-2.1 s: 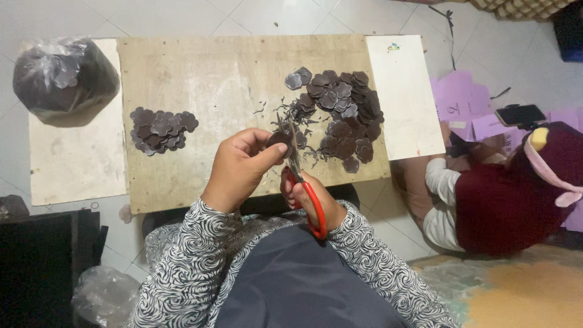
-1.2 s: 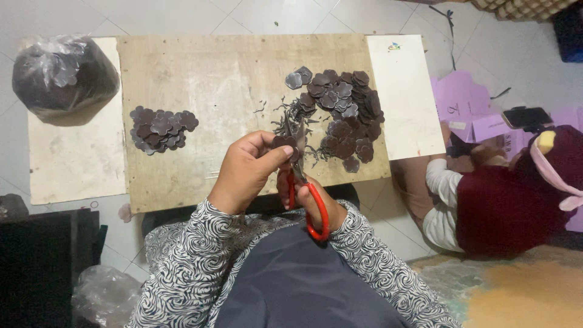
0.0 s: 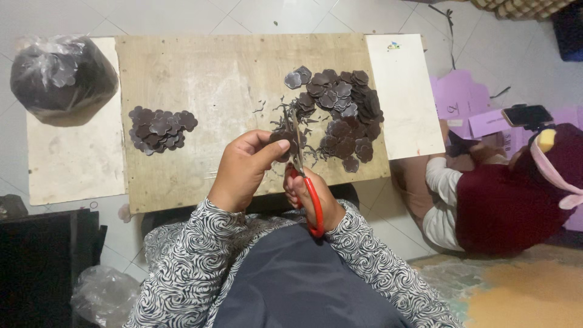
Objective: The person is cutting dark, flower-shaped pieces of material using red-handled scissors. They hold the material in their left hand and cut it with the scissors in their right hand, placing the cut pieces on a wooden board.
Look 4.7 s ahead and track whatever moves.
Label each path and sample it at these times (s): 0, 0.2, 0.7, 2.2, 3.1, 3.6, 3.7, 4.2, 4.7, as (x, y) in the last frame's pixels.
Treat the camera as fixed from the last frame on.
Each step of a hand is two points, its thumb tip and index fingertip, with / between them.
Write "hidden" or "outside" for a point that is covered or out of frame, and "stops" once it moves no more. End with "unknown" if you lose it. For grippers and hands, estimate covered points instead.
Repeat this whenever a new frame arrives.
dark flower-shaped piece: (282, 143) (281, 143) (278, 143) (274, 139) (272, 133) (267, 131) (264, 132) (270, 135) (275, 135)
left hand: (283, 145)/(284, 145) (279, 142)/(283, 143) (274, 138)/(279, 143) (276, 138)/(278, 143) (278, 137)/(276, 133) (268, 137)/(267, 127) (268, 139)/(264, 127) (274, 141)/(267, 128) (276, 140)/(268, 129)
right hand: (299, 177)/(292, 189) (299, 177)/(292, 190) (296, 179)/(291, 191) (294, 178)/(287, 190) (293, 175)/(291, 192) (292, 176)/(287, 190) (289, 184)/(283, 191) (289, 185)/(284, 192) (293, 181)/(286, 191)

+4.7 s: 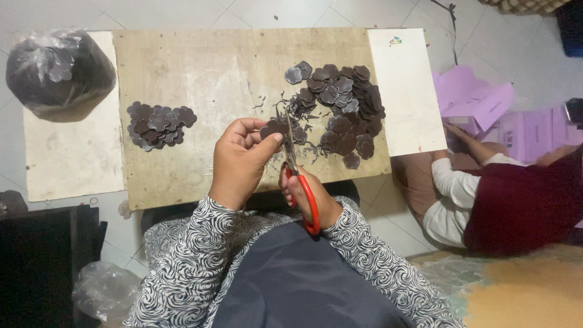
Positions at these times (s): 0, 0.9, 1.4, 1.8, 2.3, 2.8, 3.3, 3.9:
dark flower-shaped piece: (274, 131) (268, 129) (270, 132) (269, 130) (271, 134) (273, 133) (277, 139) (281, 144)
left hand: (275, 137)/(268, 125) (268, 137)/(255, 119) (270, 140)/(258, 120) (268, 138)/(257, 120) (270, 143)/(258, 121) (271, 142)/(260, 123) (276, 146)/(272, 140) (280, 149)/(282, 147)
right hand: (292, 178)/(285, 188) (290, 178)/(287, 192) (288, 181)/(284, 192) (292, 178)/(289, 193) (287, 182)/(283, 192) (291, 179)/(286, 193) (294, 184)/(282, 192) (299, 187)/(280, 193)

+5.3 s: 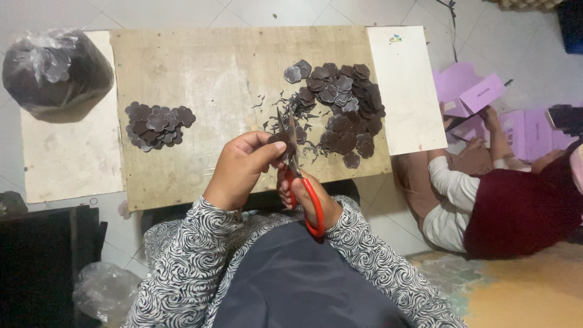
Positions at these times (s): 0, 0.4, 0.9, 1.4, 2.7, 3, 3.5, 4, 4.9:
dark flower-shaped piece: (281, 143) (285, 142) (281, 142) (277, 140) (261, 130) (261, 131) (267, 133) (265, 134) (258, 132)
left hand: (279, 145)/(282, 149) (284, 143)/(285, 146) (277, 139)/(280, 146) (274, 134)/(278, 137) (262, 130)/(265, 133) (267, 133)/(268, 137) (272, 136)/(271, 142) (270, 136)/(270, 141) (264, 136)/(265, 138)
right hand: (297, 178)/(285, 190) (294, 172)/(286, 184) (294, 173)/(286, 189) (291, 174)/(288, 190) (284, 178)/(283, 193) (286, 178)/(282, 192) (287, 176)/(282, 188) (288, 174)/(285, 191) (282, 179)/(281, 193)

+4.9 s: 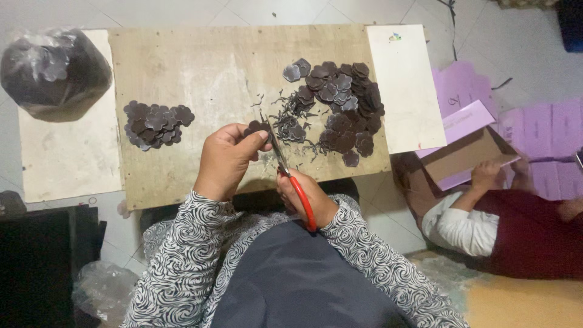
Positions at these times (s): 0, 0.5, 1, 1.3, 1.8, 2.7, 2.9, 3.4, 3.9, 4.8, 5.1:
dark flower-shaped piece: (258, 130) (260, 132) (261, 130) (260, 128) (263, 132) (269, 135) (268, 134) (271, 136) (272, 139) stops
left hand: (263, 134)/(265, 137) (266, 137)/(266, 141) (262, 136)/(264, 139) (260, 134)/(260, 139) (265, 140)/(262, 146) (270, 144)/(268, 147) (270, 141)/(268, 145) (272, 144)/(272, 144) stops
right hand: (282, 178)/(280, 191) (285, 177)/(282, 191) (285, 176)/(280, 189) (284, 178)/(280, 191) (286, 181)/(283, 195) (286, 183)/(280, 193) (287, 181)/(282, 191) (287, 182)/(279, 192) (289, 183)/(280, 193) (292, 186)/(275, 191) (291, 177)/(282, 191)

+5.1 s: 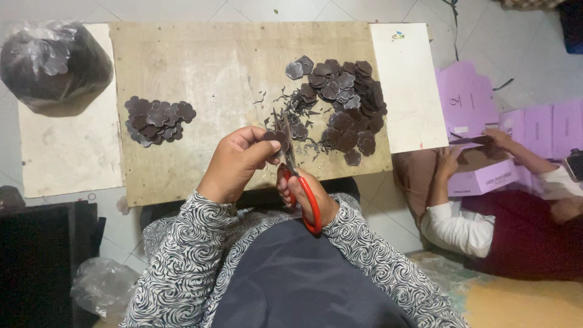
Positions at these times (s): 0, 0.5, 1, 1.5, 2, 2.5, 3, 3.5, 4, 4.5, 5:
red-handled scissors: (295, 171) (297, 169) (296, 168) (295, 163) (319, 151) (337, 149) (343, 146) (339, 146) (340, 145) (350, 132) (390, 109)
dark flower-shaped piece: (275, 140) (279, 141) (275, 139) (266, 134) (184, 115) stops
dark flower-shaped piece: hidden hidden hidden hidden hidden hidden hidden (297, 96) (292, 103) (306, 105) (325, 125)
left hand: (273, 144)/(276, 141) (280, 147)/(278, 147) (271, 141)/(272, 142) (263, 139)/(263, 137) (200, 122)/(142, 110) (275, 177)/(235, 128) (317, 150)/(294, 102) (300, 102)/(290, 89) (281, 102)/(278, 99) (299, 105)/(301, 104) (305, 125)/(315, 115)
right hand: (293, 175)/(282, 189) (292, 174)/(286, 187) (290, 172)/(286, 186) (293, 170)/(289, 184) (316, 155)/(312, 170) (333, 150)/(324, 162) (339, 144)/(330, 157) (331, 144)/(325, 158) (330, 142)/(326, 156) (334, 129)/(327, 142) (339, 118)/(355, 119)

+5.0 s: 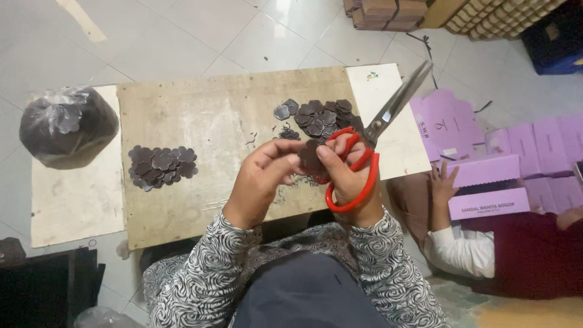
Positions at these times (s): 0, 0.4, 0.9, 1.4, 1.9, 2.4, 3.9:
red-handled scissors: (369, 138) (385, 151) (390, 162) (331, 184) (311, 195) stops
dark flower-shaped piece: (312, 157) (320, 168) (320, 176) (292, 150) (289, 154) stops
left hand: (293, 158)/(303, 149) (301, 178)/(300, 175) (304, 184)/(306, 181) (286, 156)/(285, 148) (286, 159)/(284, 159) (288, 162)/(282, 163) (286, 163)/(279, 165)
right hand: (324, 150)/(339, 150) (344, 160)/(337, 166) (336, 174)/(352, 175) (303, 207)/(305, 198) (302, 217)/(294, 215) (307, 219)/(297, 214) (313, 209)/(304, 219)

